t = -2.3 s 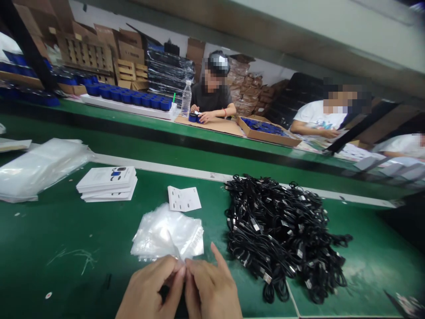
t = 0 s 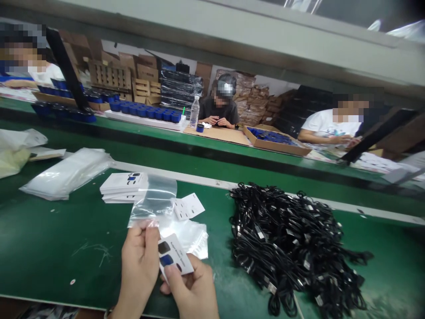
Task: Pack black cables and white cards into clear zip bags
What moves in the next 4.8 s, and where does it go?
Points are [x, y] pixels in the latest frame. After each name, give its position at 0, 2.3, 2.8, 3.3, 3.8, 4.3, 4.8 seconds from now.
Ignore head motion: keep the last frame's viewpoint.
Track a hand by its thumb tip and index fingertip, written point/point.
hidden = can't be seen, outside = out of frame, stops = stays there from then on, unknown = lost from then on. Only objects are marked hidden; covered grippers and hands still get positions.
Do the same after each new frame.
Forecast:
clear zip bag: [154, 202] hidden hidden [179, 244] [178, 243] [190, 250] [189, 288]
white printed card: [174, 257] hidden hidden hidden [176, 236] [186, 241] [185, 297]
coiled black cable: hidden hidden hidden [224, 280] [192, 261] [193, 261] [186, 287]
right hand: [166, 264]/[167, 274] [238, 241]/[251, 217] [249, 194]/[260, 198] [221, 262]/[220, 259] [201, 270]/[193, 265] [195, 268]/[199, 288] [193, 273]/[188, 278]

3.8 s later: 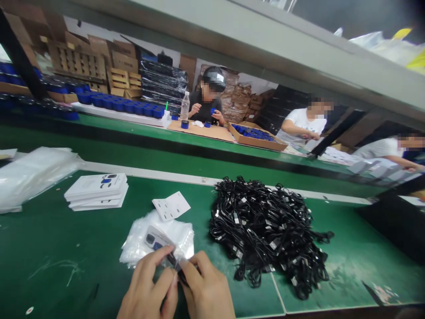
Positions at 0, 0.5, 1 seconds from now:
clear zip bag: [161, 248] [174, 254] [173, 294]
white printed card: [159, 241] [169, 245] [168, 305]
coiled black cable: [177, 265] [177, 265] [169, 294]
right hand: [186, 272]/[177, 269] [179, 272]/[183, 291] [177, 278]/[172, 284]

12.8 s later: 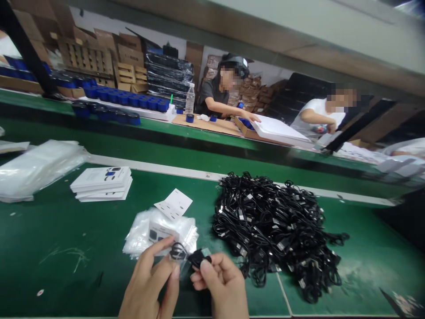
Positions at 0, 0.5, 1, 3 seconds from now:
clear zip bag: [165, 243] [174, 242] [180, 284] [173, 288]
white printed card: [163, 236] [169, 235] [175, 289] [172, 295]
coiled black cable: [191, 255] [182, 259] [173, 279] [171, 293]
left hand: [173, 269]/[178, 268] [174, 273]/[180, 280] [186, 296]/[183, 272] [164, 264]/[164, 285]
right hand: [200, 258]/[198, 266] [189, 265]/[180, 272] [178, 271]/[186, 272] [185, 267]/[186, 281]

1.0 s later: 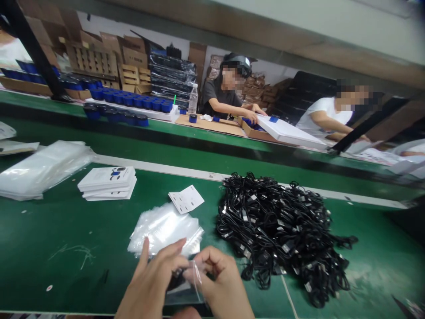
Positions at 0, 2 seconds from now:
coiled black cable: [177, 278] [176, 292]
left hand: [189, 296]/[187, 271] [168, 263]/[168, 285]

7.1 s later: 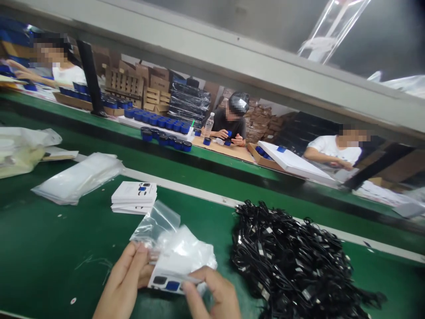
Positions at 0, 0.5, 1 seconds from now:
clear zip bag: [155, 226] [165, 219] [184, 230]
white printed card: [173, 277] [174, 288] [199, 280]
left hand: [150, 244]/[151, 248] [156, 245]/[154, 258] [182, 262]/[177, 278]
right hand: [192, 275]/[188, 284] [168, 288]/[171, 271] [208, 288]/[197, 276]

